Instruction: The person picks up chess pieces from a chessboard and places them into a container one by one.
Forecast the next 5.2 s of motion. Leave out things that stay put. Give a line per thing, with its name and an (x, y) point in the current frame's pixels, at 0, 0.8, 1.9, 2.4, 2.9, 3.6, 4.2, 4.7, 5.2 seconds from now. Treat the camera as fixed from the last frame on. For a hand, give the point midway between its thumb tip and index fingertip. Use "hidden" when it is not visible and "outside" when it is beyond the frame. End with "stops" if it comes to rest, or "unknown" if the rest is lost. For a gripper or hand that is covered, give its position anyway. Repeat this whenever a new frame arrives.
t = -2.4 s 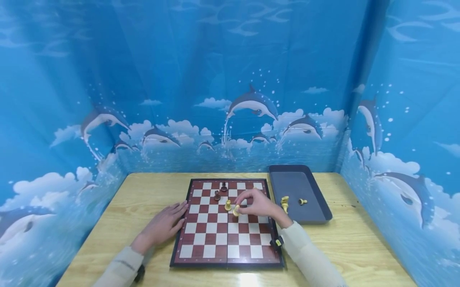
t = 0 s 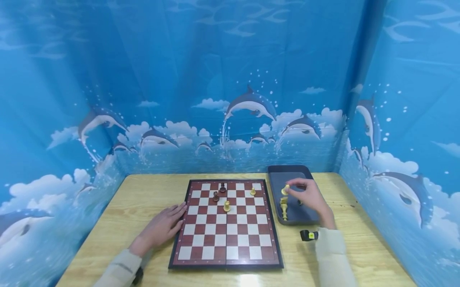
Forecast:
cream chess piece: (285, 191) (292, 195) (290, 200) stops
right hand: (285, 188) (292, 192) (292, 194) (292, 193) (287, 190) (274, 188) (254, 190) (240, 194) (231, 196)

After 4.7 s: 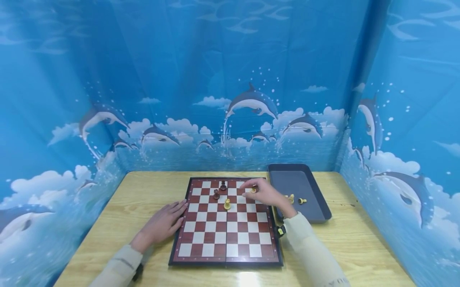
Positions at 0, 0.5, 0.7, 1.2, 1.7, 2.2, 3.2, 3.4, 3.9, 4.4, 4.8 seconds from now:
cream chess bishop: (227, 204) (227, 204) (227, 204) (227, 204) (227, 204) (227, 204) (227, 200) (228, 200) (235, 199) (244, 195) (255, 192)
right hand: (240, 192) (232, 194) (229, 195) (226, 201) (224, 204) (224, 205) (225, 200) (226, 199) (233, 198) (243, 195) (252, 191)

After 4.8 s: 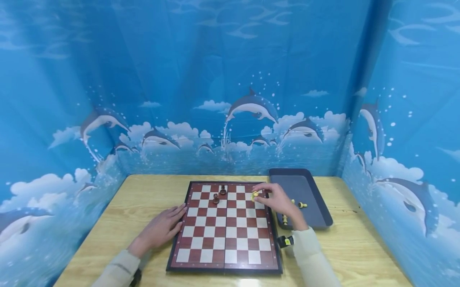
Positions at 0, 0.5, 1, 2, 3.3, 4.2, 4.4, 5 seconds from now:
cream chess bishop: (254, 196) (266, 194) (282, 193) (297, 202) (306, 210) stops
right hand: (252, 195) (264, 193) (281, 192) (296, 200) (296, 200) (282, 195) (277, 196) (262, 196)

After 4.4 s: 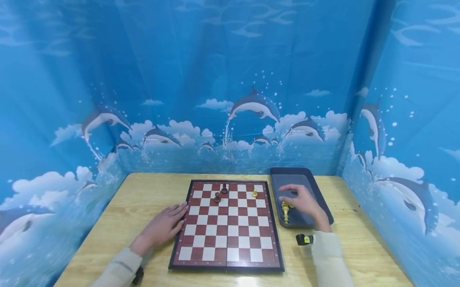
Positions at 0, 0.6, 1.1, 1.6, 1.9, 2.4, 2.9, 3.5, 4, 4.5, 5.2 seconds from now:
small cream chess pawn: (254, 193) (254, 193) (254, 193) (254, 193) (255, 193) (255, 193) (255, 194) (255, 196) (256, 194) (257, 193) (264, 192)
right hand: (279, 195) (263, 195) (257, 192) (253, 188) (253, 187) (252, 192) (253, 194) (254, 195) (255, 194) (256, 192) (263, 191)

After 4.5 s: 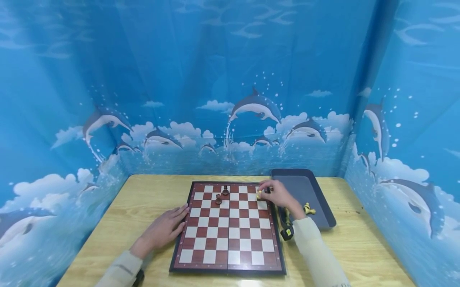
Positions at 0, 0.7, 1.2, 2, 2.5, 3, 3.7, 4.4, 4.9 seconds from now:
small cream chess pawn: (259, 195) (266, 194) (271, 193) (281, 193) (283, 192) (283, 193) (280, 206) stops
right hand: (257, 194) (264, 193) (271, 193) (280, 192) (282, 191) (283, 193) (283, 192) (277, 188) (266, 188)

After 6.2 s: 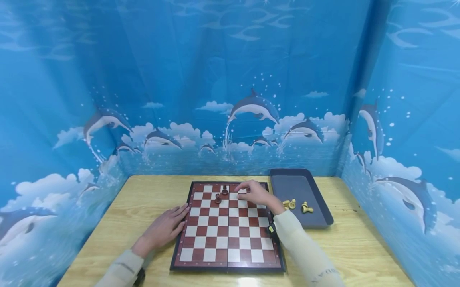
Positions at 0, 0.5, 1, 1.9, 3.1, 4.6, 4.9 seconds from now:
dark brown chess pawn: (218, 199) (218, 199) (218, 199) (218, 199) (217, 202) (233, 195) (240, 194)
right hand: (235, 193) (225, 194) (220, 196) (216, 198) (216, 198) (231, 191) (238, 190)

